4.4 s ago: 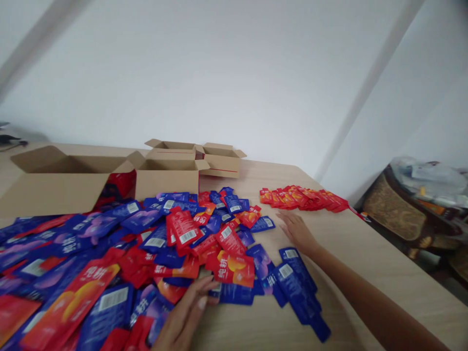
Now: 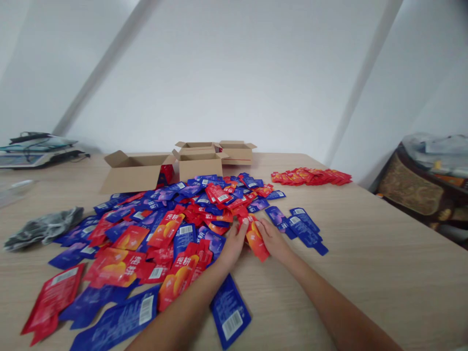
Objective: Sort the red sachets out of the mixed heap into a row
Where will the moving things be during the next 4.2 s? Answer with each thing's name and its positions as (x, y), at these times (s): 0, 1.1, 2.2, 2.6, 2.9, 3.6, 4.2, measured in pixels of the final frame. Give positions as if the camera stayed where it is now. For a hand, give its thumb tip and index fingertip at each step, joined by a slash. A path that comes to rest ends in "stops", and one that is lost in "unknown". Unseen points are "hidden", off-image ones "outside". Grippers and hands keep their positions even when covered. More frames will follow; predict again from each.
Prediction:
red sachet with orange print: (254, 240) (272, 249) stops
red sachet with orange print: (256, 239) (273, 248) stops
red sachet with orange print: hidden (258, 210) (271, 219) (270, 220) (270, 221) (268, 243) (277, 215)
red sachet with orange print: hidden hidden (222, 198) (222, 198) (231, 209) (247, 224) (253, 209)
left hand: (247, 222)/(249, 225) (251, 223)/(262, 215) (267, 237)/(263, 226) (232, 222)/(238, 219) (228, 196)/(232, 193) (247, 212)/(248, 211) (251, 217)/(245, 214)
right hand: (257, 222)/(255, 230) (271, 213)/(258, 230) (273, 217)/(269, 219) (272, 217)/(270, 221) (273, 214)/(267, 216) (262, 227)/(258, 229) (281, 212)/(279, 207)

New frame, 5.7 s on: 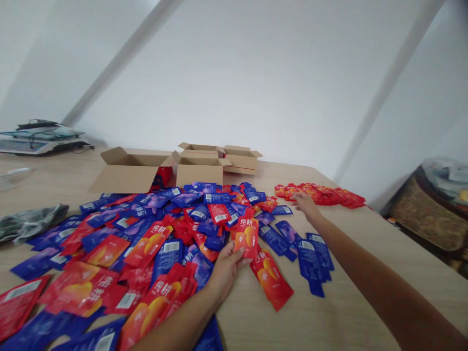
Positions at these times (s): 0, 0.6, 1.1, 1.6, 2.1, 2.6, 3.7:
red sachet with orange print: (271, 278) (271, 278) (271, 278) (271, 278) (270, 281) hidden (273, 263)
red sachet with orange print: (271, 277) (271, 277) (271, 277) (271, 277) (269, 256) (256, 260) hidden
red sachet with orange print: (246, 237) (265, 217) hidden hidden hidden hidden hidden
left hand: (247, 248)/(247, 241) (257, 258)/(256, 270) (256, 255)/(258, 271) (257, 255)/(258, 269) (255, 259)/(248, 252) (252, 254)/(251, 264) (246, 245)/(253, 258)
right hand: (291, 193)/(289, 193) (277, 218)/(276, 222) unknown

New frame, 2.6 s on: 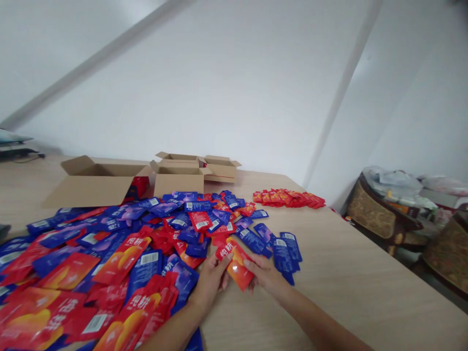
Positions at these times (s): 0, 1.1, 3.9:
left hand: (232, 253)/(231, 264) (227, 247)/(233, 259) (225, 246)/(228, 267)

